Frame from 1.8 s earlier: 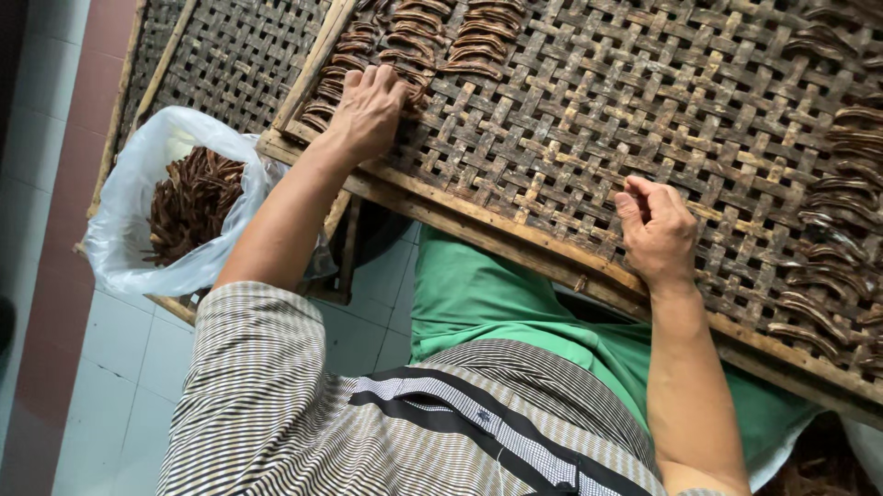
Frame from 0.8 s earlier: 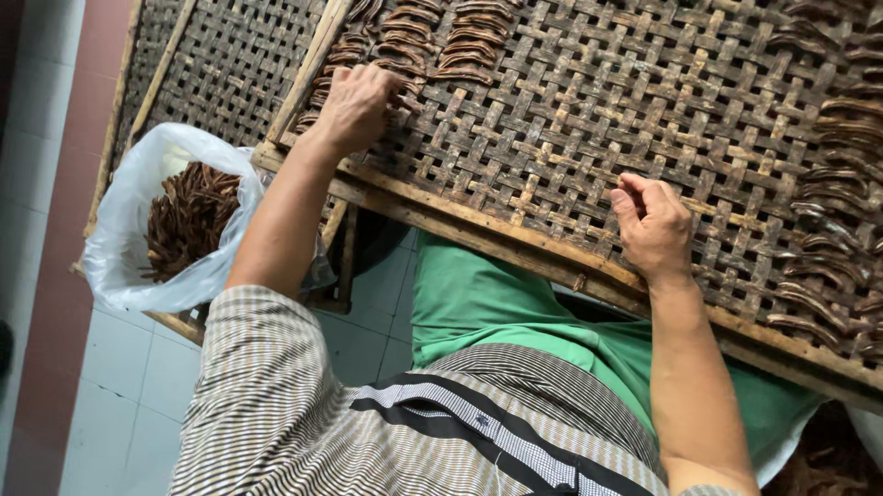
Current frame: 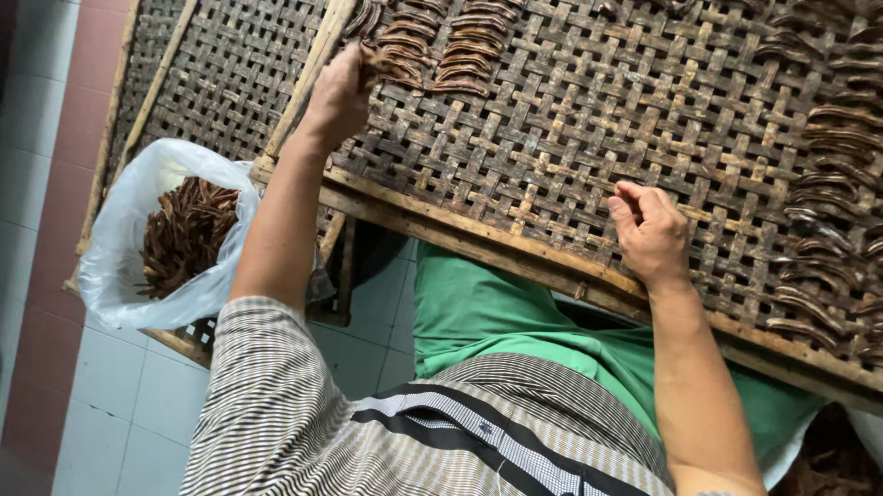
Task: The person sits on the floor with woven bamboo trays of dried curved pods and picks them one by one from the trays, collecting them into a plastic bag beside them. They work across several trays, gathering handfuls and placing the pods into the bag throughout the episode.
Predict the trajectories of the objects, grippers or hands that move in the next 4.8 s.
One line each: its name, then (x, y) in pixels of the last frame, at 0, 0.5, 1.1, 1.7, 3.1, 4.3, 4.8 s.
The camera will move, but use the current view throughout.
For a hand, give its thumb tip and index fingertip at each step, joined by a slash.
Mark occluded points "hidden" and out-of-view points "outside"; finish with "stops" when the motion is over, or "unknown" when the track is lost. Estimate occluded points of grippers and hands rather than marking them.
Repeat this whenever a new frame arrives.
handful of dried curved pods: (366, 66) (393, 79) (385, 69) (385, 39) (488, 30) outside (45, 202)
left hand: (376, 71)/(382, 64) (377, 86)/(398, 72) (372, 71)/(384, 55) (382, 40)/(380, 29) (465, 22)/(475, 1) outside (96, 198)/outside
right hand: (610, 199)/(620, 187) (617, 205)/(627, 191) (606, 192)/(615, 179) (609, 190)/(619, 177) (645, 168)/(655, 151) (661, 153)/(671, 136) (645, 182)/(661, 168)

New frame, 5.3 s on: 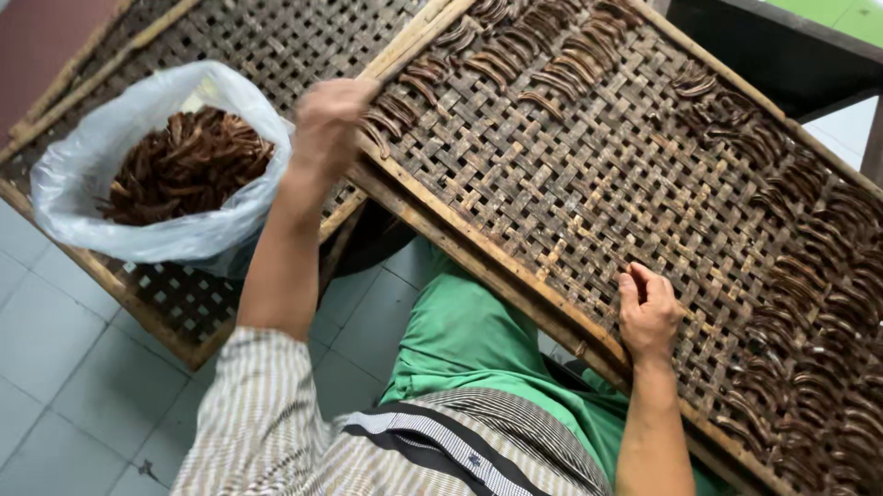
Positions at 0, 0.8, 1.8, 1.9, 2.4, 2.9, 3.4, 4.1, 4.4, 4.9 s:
woven bamboo tray: (676, 207) (695, 238) (687, 201) stops
handful of dried curved pods: (388, 118) (388, 118) (410, 142) (400, 135) (365, 139) (359, 131) (352, 134) (341, 128) (338, 133) (339, 119)
handful of dried curved pods: (424, 76) (424, 76) (424, 76) (424, 76) (424, 76) (413, 71) (410, 66) (424, 82) (477, 48) (461, 58)
left hand: (362, 100)/(370, 97) (384, 80)/(359, 106) (425, 110)/(436, 108) (408, 109)/(413, 119) (336, 107)/(348, 97) (304, 100)/(320, 71) (311, 111)/(321, 85) (294, 72)/(317, 61) (298, 66)/(315, 58) (310, 56)/(328, 50)
right hand: (624, 276)/(634, 267) (783, 430)/(797, 434) (788, 347)/(692, 311) (737, 323)/(671, 308) (444, 135)/(445, 125) (358, 29)/outside (359, 29)/(358, 4) (380, 9)/outside outside outside

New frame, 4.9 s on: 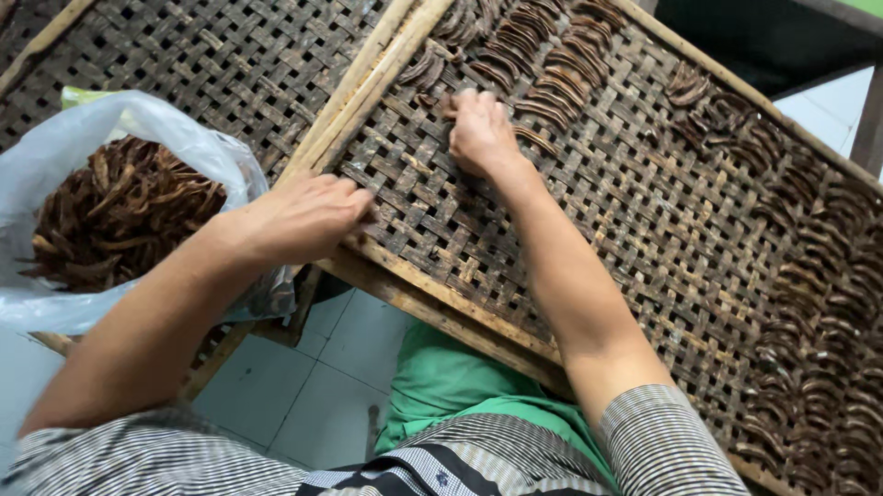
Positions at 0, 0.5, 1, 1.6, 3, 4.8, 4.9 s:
handful of dried curved pods: (352, 220) (404, 162) (457, 56) (462, 69) (510, 61) (130, 310) hidden
handful of dried curved pods: (453, 107) (519, 124) (532, 154) (538, 119) (576, 57) hidden hidden
left hand: (343, 223)/(357, 212) (421, 195)/(397, 187) (454, 64)/(445, 41) (451, 70)/(446, 44) (504, 54)/(505, 49) (205, 306)/(135, 282) (323, 349)/(267, 319)
right hand: (459, 118)/(460, 99) (539, 130)/(534, 114) (551, 155)/(547, 144) (558, 131)/(557, 112) (585, 68)/(590, 33) outside outside

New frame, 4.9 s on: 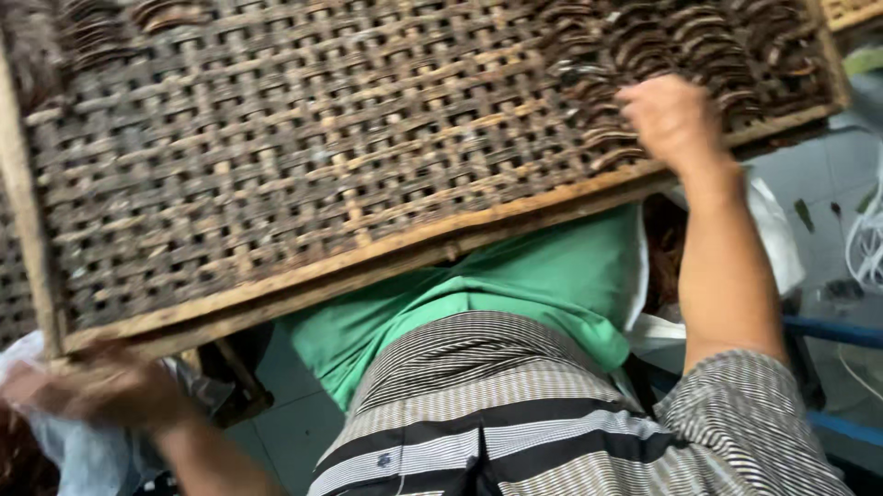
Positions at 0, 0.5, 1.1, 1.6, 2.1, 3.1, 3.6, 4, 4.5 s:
handful of dried curved pods: (600, 107) (600, 107) (577, 96) (572, 112) (577, 124) (621, 82) (644, 123) (662, 140) (681, 128)
left hand: (95, 347)/(35, 362) (538, 124)/(551, 93) (596, 69)/(599, 60) (608, 102)/(603, 85) (611, 112)/(617, 97) (630, 16)/outside (670, 60)/(678, 38) (696, 139)/(693, 125) (710, 141)/(711, 113)
right hand: (627, 109)/(623, 100) (640, 152)/(635, 132) (668, 72)/(656, 59) (652, 91)/(637, 77) (670, 90)/(669, 87) (723, 44)/(710, 32) (750, 103)/(738, 80) (773, 113)/(753, 96) (780, 118)/(753, 96)

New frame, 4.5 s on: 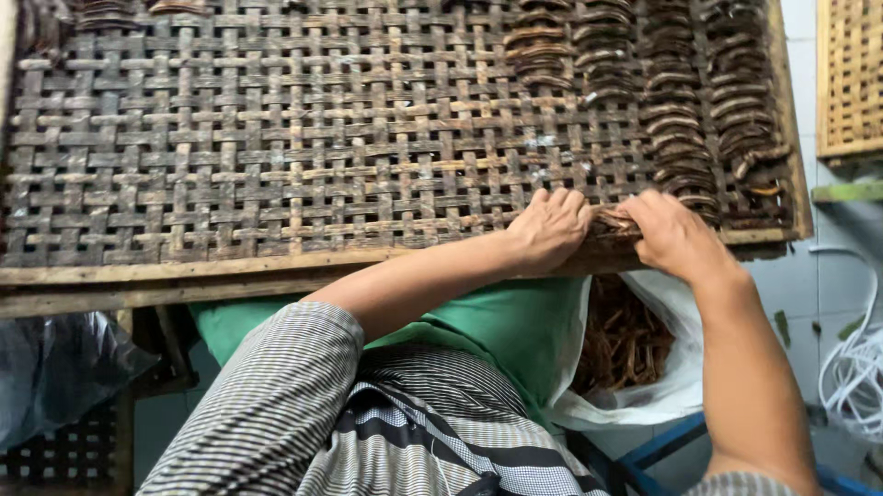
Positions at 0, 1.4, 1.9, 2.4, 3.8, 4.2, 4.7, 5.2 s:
handful of dried curved pods: (610, 220) (191, 161) hidden hidden hidden hidden hidden hidden
handful of dried curved pods: (541, 66) (541, 66) (541, 66) (541, 66) (554, 7) (565, 11) (528, 1) (251, 150)
left hand: (575, 242)/(581, 216) (133, 137)/(185, 116) unknown
right hand: (645, 238)/(621, 210) (403, 187)/(385, 160) (494, 210)/(494, 195) (539, 120)/(540, 111) outside outside outside (183, 192)/(207, 140)

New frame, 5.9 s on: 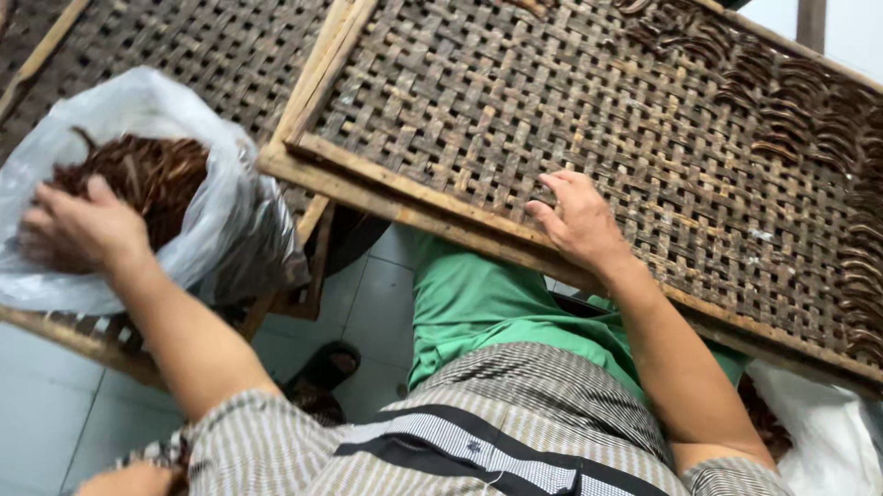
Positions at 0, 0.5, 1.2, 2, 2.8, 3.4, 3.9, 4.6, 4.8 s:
left hand: (92, 172)/(16, 172) (302, 34)/(300, 20) outside outside outside outside outside outside outside
right hand: (532, 205)/(544, 176) outside outside outside outside outside outside outside outside

